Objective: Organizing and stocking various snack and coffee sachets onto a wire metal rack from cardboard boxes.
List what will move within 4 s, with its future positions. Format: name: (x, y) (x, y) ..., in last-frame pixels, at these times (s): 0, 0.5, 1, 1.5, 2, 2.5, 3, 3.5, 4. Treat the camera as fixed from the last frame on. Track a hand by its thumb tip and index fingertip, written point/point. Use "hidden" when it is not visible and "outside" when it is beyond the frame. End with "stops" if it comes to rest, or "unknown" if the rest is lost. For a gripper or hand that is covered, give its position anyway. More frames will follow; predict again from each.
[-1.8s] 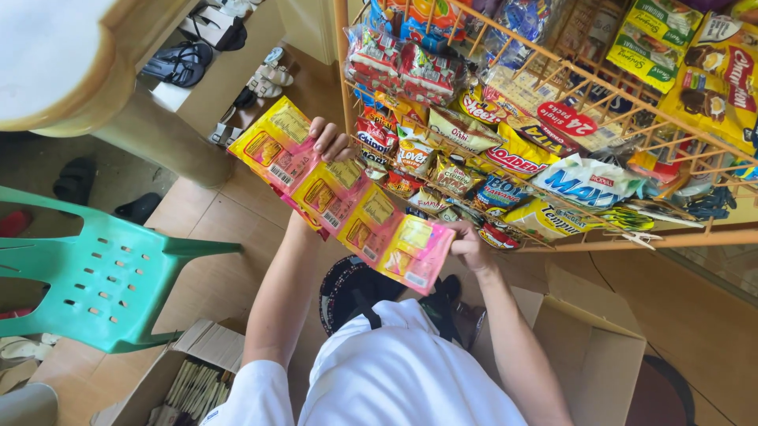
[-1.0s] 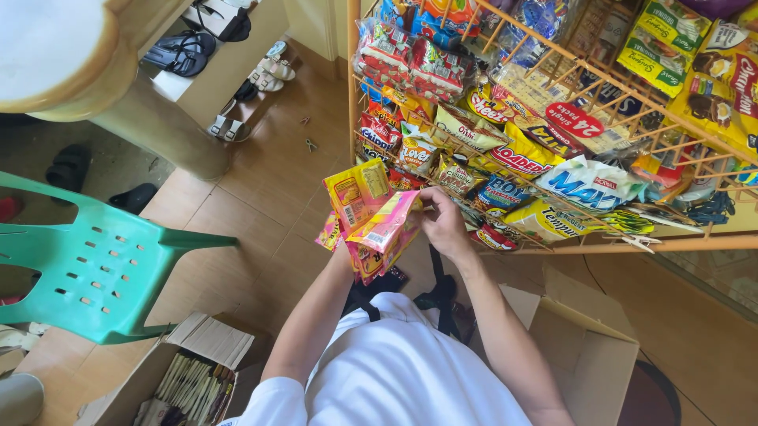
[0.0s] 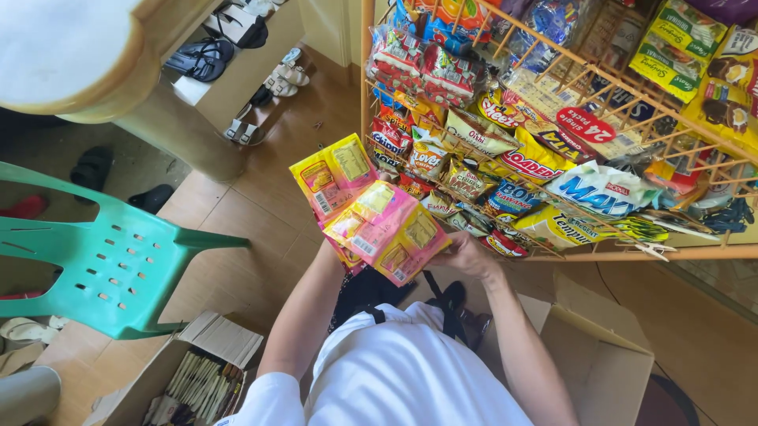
pink and yellow sachet strip: (370, 215) (380, 225) (365, 221) (368, 221) (354, 216) (343, 226) (359, 234) (386, 241) (388, 251)
left hand: (369, 182)/(376, 183) (378, 201)/(396, 195) (389, 196)/(397, 200) (385, 190)/(383, 200) (361, 171)/(362, 183) (321, 168)/(320, 180) (326, 183)/(330, 192) (390, 208)/(409, 199) (396, 207)/(416, 206)
right hand: (430, 261)/(423, 250) (413, 222)/(425, 209) (395, 218)/(411, 217) (414, 252)/(416, 229) (415, 279)/(417, 259) (450, 273)/(429, 249) (469, 266)/(454, 248) (395, 218)/(405, 192) (399, 223)/(426, 197)

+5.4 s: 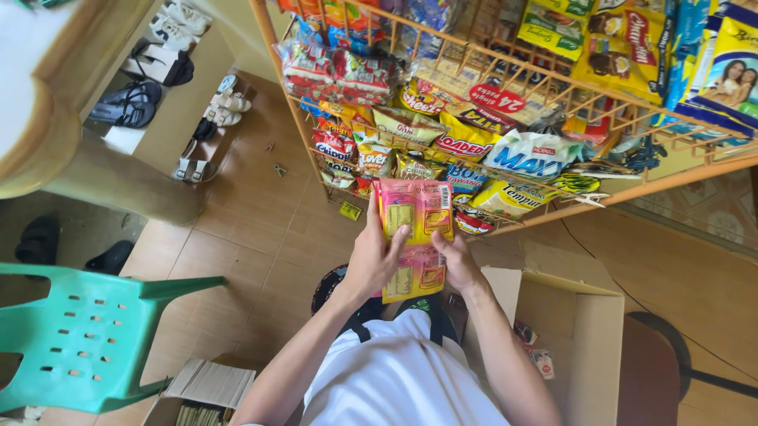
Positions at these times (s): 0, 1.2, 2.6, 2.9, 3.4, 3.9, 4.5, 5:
pink and yellow sachet strip: (413, 237) outside outside outside outside outside outside outside
left hand: (406, 228)/(373, 189) outside outside outside outside outside outside outside
right hand: (435, 233)/(426, 211) outside outside outside (520, 5)/outside (504, 20)/(531, 7) (513, 22)/outside (517, 20)/(519, 13)

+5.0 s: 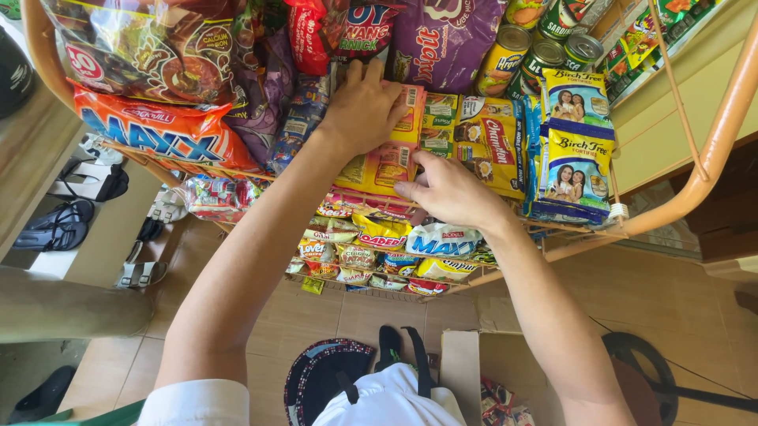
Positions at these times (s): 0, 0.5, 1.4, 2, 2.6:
red snack bag: (310, 34) (310, 34) (310, 34) (310, 34) (342, 15)
left hand: (407, 109)/(395, 95) (414, 129)/(400, 86) (352, 180)/(380, 103) (364, 168)/(359, 107) (361, 95)/(358, 81)
right hand: (397, 188)/(402, 168) (393, 195)/(413, 161) (402, 185)/(419, 152) stops

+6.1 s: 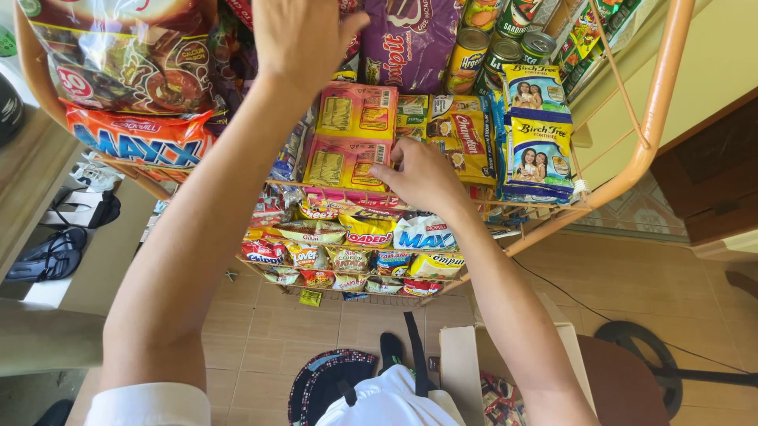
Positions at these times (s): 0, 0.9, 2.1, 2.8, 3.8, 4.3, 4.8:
red snack bag: (246, 14) (288, 59) hidden hidden hidden hidden hidden
left hand: (367, 14)/(323, 0) (363, 162)/(353, 150) outside outside outside outside outside
right hand: (373, 171)/(393, 165) (382, 159)/(391, 160) outside outside outside outside outside

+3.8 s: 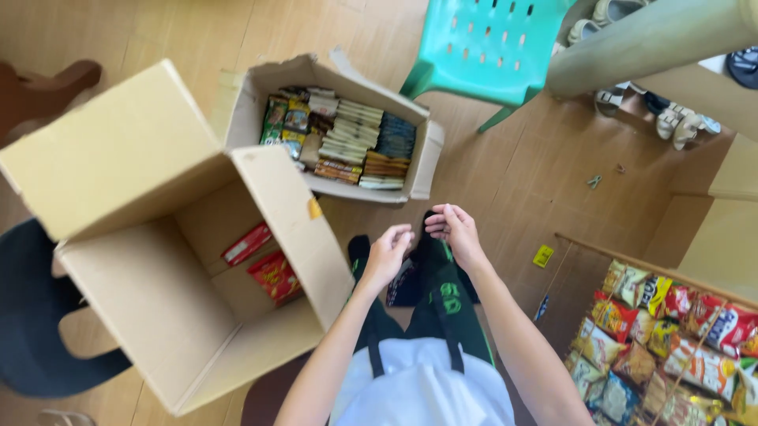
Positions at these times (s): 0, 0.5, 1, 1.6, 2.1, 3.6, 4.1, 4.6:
green plastic chair: (488, 41) (476, 26) (474, 49) (626, 21) stops
cardboard box of coffee sachets: (332, 133) (332, 133) (332, 133) (332, 129) (339, 139) (418, 176) (516, 182) (524, 109)
left hand: (407, 234)/(409, 227) (396, 245)/(396, 244) (381, 216)/(379, 218) (330, 188)/(327, 199) (345, 208)/(339, 210) (401, 240)/(399, 241) (470, 245)/(469, 238) (497, 185)/(491, 177)
right hand: (448, 206)/(435, 209) (486, 94)/(473, 108) (491, 114)/(479, 116) (406, 155)/(424, 151) (436, 189)/(436, 182) (505, 161)/(497, 156) (641, 145)/(633, 141) (615, 77)/(603, 67)

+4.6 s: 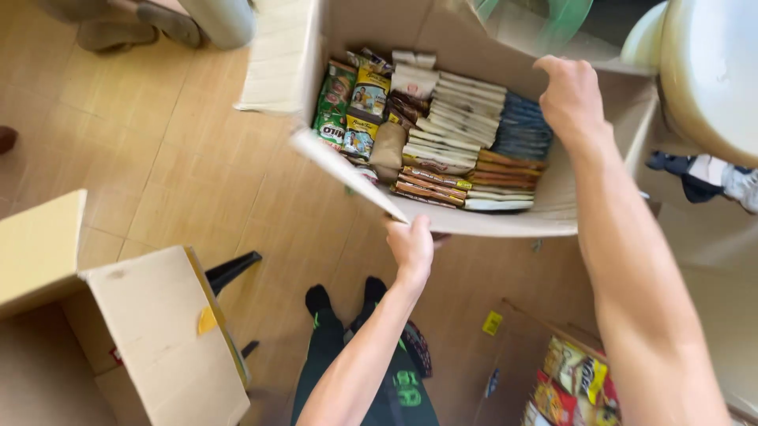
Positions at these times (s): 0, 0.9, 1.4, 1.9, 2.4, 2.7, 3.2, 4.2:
cardboard box of coffee sachets: (444, 124) (462, 180) (475, 173) (492, 228) (470, 216) (503, 236) (476, 260) (476, 260)
orange Kopiko coffee sachets: (431, 188) (431, 188) (431, 188) (431, 188) (431, 188) (431, 188) (431, 188) (473, 336)
left hand: (423, 214)/(416, 205) (510, 315)/(504, 271) (513, 314)/(489, 302) (548, 389)/(529, 346) (585, 425)/(524, 361) (518, 374)/(511, 360) (465, 316)/(470, 295) (406, 274)/(402, 263)
right hand: (545, 92)/(531, 81) (443, 273)/(436, 268) (474, 268)/(465, 260) (534, 254)/(524, 238) (579, 350)/(569, 324) outside (608, 297)/(602, 291) (498, 304)/(497, 306)

